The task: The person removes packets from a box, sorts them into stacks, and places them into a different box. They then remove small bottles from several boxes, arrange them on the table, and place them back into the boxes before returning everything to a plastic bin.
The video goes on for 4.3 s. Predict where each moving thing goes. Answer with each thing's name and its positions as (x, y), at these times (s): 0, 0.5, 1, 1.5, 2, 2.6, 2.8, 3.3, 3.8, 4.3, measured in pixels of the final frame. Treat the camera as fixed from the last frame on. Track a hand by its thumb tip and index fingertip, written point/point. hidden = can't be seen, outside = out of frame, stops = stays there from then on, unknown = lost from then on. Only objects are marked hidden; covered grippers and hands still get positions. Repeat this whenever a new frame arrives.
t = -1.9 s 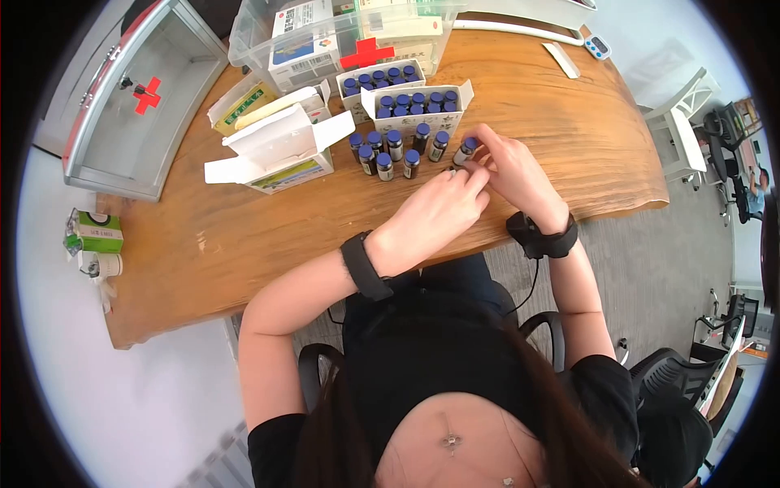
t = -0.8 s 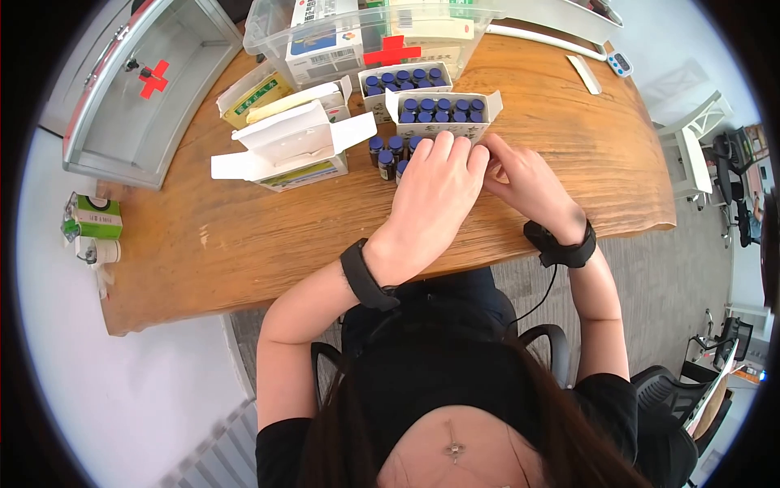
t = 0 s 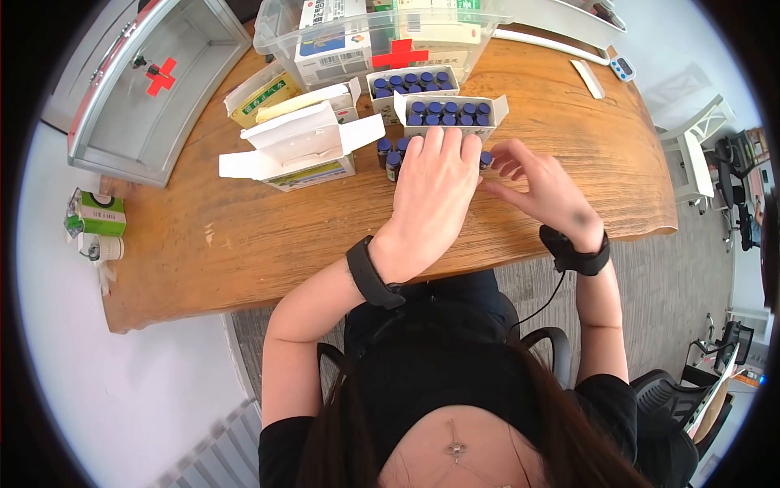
patterned box of purple-capped vials with flaps: (450, 118) (450, 118) (472, 121) (478, 121) (474, 121) (512, 108) (533, 90) (462, 32) outside outside
empty white and green carton: (302, 151) (302, 151) (322, 147) stops
left hand: (471, 177)/(467, 153) (317, 123)/(289, 78) (337, 130)/(318, 83) (431, 120)/(436, 106) (434, 126)/(454, 108) (443, 107)/(461, 64) (450, 102)/(478, 27) (425, 48)/outside outside outside
right hand: (492, 181)/(500, 157) (507, 119)/(497, 83) (501, 133)/(491, 99) (537, 113)/(531, 96) (505, 132)/(500, 107) (537, 127)/(531, 93) (556, 113)/(554, 73) (520, 58)/outside (566, 126)/(562, 90) (540, 159)/(533, 146)

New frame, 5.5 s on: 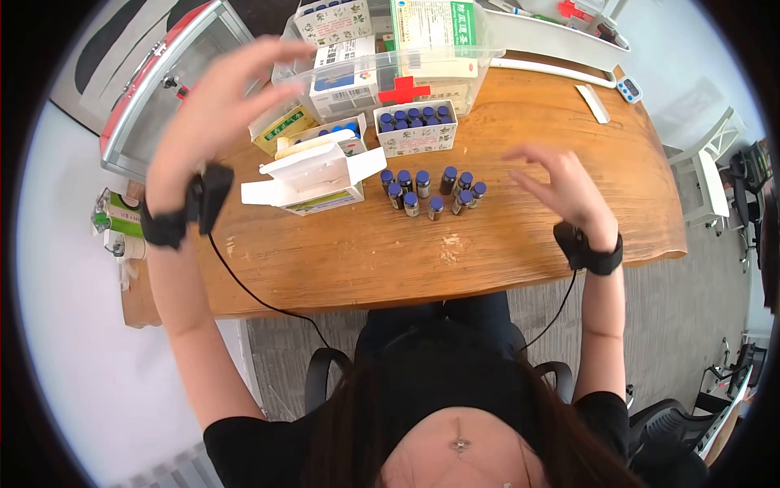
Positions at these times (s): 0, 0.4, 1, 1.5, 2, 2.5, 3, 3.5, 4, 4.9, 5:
patterned box of purple-capped vials: (416, 128) (416, 128) (428, 129) (424, 101) outside (335, 31) (333, 49) stops
empty white and green carton: (314, 181) (317, 183) (313, 186) (314, 183) (314, 183) (314, 183) (314, 183) (321, 183) (328, 173) (288, 197) (264, 203)
left hand: (294, 91)/(308, 46) (309, 193)/(325, 164) (309, 194)/(322, 166) (361, 131)/(384, 68) (320, 17)/outside (324, 37)/(324, 6) (321, 36)/outside (304, 182)/(309, 152) (300, 162)/(303, 142) (235, 208)/(240, 195) (207, 223)/(210, 207)
right hand: (513, 173)/(509, 155) (455, 133)/(440, 92) (446, 141)/(446, 111) (457, 115)/(452, 73) (487, 97)/(496, 26) (490, 141)/(483, 115) (486, 205)/(484, 154) (464, 214)/(455, 158) (461, 197)/(458, 166) (439, 166)/(431, 109) (427, 170)/(417, 107)

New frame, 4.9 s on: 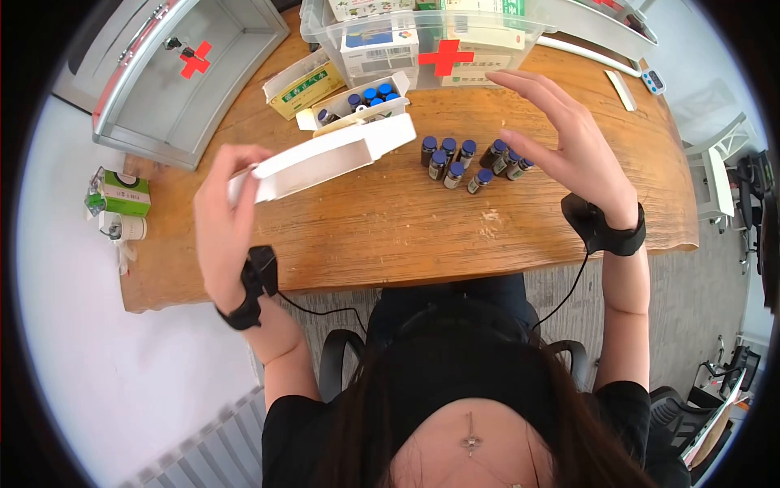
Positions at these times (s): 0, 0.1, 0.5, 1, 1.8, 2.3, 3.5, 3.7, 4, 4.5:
empty white and green carton: (317, 162) (289, 169) (478, 83) (533, 91) stops
white carton of mixed vials: (358, 107) (358, 107) (358, 107) (358, 107) (370, 124) (359, 146) (355, 135) stops
purple-capped vial: (328, 118) hidden hidden hidden hidden (331, 152) (313, 112) (307, 153) (360, 202) (366, 195)
left hand: (254, 175)/(261, 159) (220, 193)/(225, 174) (370, 68)/(368, 31) (373, 102)/(368, 67) (353, 140)/(348, 131) (347, 158)/(344, 152) (289, 115)/(293, 103) (274, 162)/(279, 139) (336, 203)/(346, 186) (354, 193)/(358, 179)
right hand: (504, 136)/(498, 75) (497, 140)/(492, 70) (571, 74)/(554, 23) (571, 84)/(574, 78) (498, 151)/(496, 123) (418, 151)/(398, 133) (417, 125)/(403, 116) (414, 117)/(398, 108) (409, 120)/(395, 108) (402, 124)/(392, 113)

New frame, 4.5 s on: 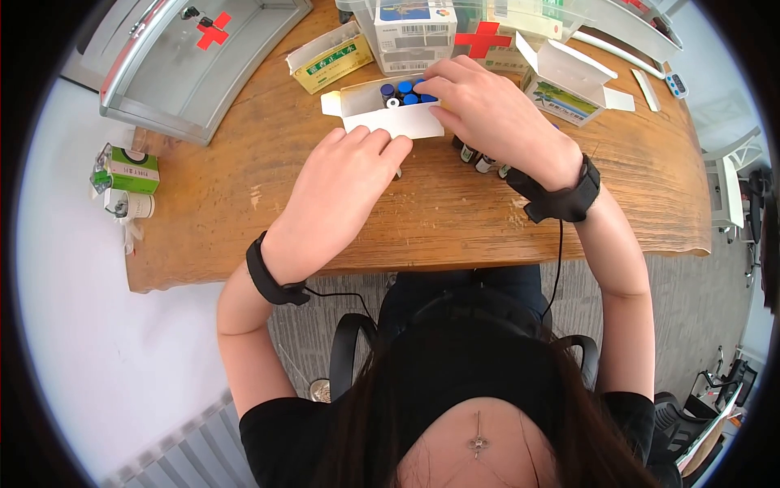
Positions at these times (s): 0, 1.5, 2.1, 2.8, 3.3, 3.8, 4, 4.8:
dark purple-capped vial: (388, 91) (390, 92) (380, 89) (341, 159) (348, 162) stops
white-capped vial: (392, 102) (392, 102) (392, 102) (392, 102) (392, 102) (394, 103) (394, 105) (304, 102)
left hand: (386, 170)/(391, 155) (378, 97)/(391, 84) (368, 90)/(374, 75) (323, 161)/(324, 145) (325, 165)/(325, 140) (386, 103)/(401, 88) (384, 106)/(396, 90) (283, 102)/(282, 83)
right hand: (439, 102)/(429, 90) (443, 112)/(429, 91) (441, 105)/(427, 84) (447, 93)/(429, 83) (465, 98)/(447, 82) (440, 88)/(428, 83) (435, 94)/(431, 86) (441, 84)/(428, 79)

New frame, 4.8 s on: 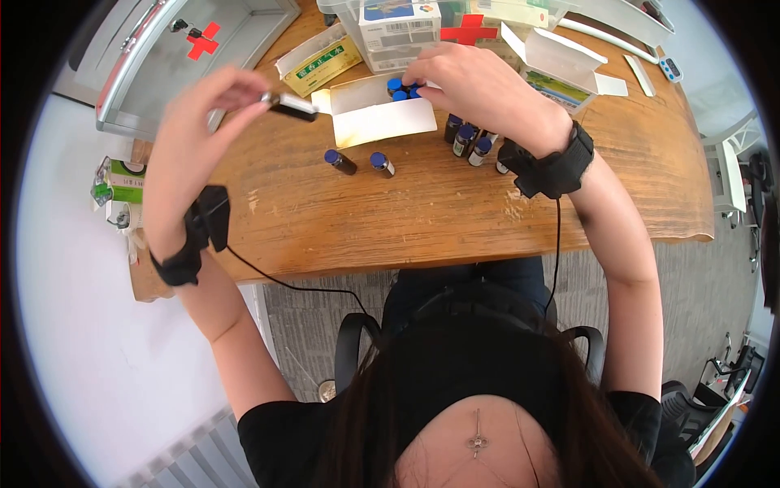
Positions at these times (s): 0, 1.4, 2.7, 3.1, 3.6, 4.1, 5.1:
white-capped vial: (290, 106) (359, 146) stops
pair of blue-capped vials: (397, 89) (395, 91) (390, 88) (372, 75) (279, 142) (300, 163) (314, 162)
left hand: (271, 107)/(269, 89) (382, 96)/(398, 81) (390, 97)/(399, 84) (353, 73)/(366, 56) (258, 151)/(261, 125) (288, 170)/(291, 152) (310, 170)/(313, 152)
right hand: (428, 80)/(414, 75) (436, 78)/(423, 75) (432, 94)/(427, 94) (433, 79)/(421, 73) (426, 81)/(421, 77) (424, 78)/(422, 76) (426, 75)/(415, 69)

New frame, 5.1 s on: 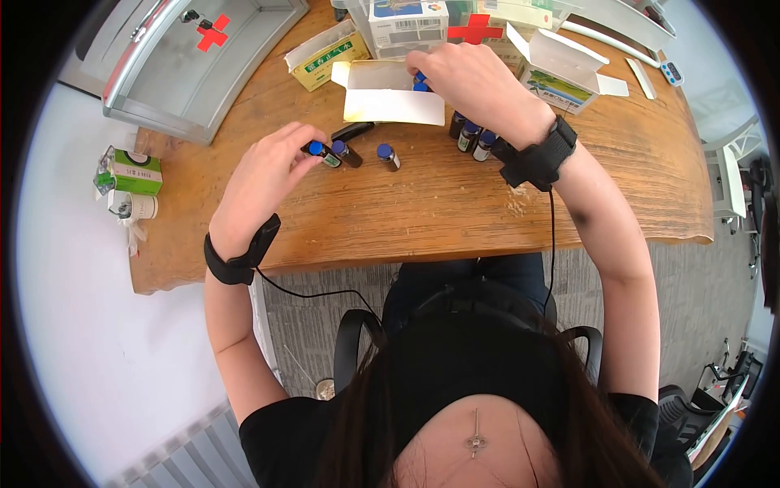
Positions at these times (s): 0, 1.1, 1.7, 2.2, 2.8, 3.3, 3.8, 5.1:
purple-capped vial: hidden hidden hidden hidden hidden (604, 244) (483, 169) (477, 171)
blue-capped vial: (420, 77) (431, 68) (417, 73) (420, 73) (517, 38) (529, 53) (471, 91) (477, 91)
left hand: (317, 160)/(321, 143) (555, 266)/(580, 250) (569, 227)/(562, 218) (567, 213)/(568, 203) (584, 228)/(592, 211) (571, 234)/(590, 213) (492, 187)/(488, 157) (491, 188)/(473, 163)
right hand: (434, 71)/(423, 64) (435, 69)/(435, 59) (419, 71)/(419, 63) (423, 69)/(419, 60) (517, 27)/(510, 19) (535, 47)/(527, 32) (475, 84)/(468, 72) (517, 144)/(509, 116)

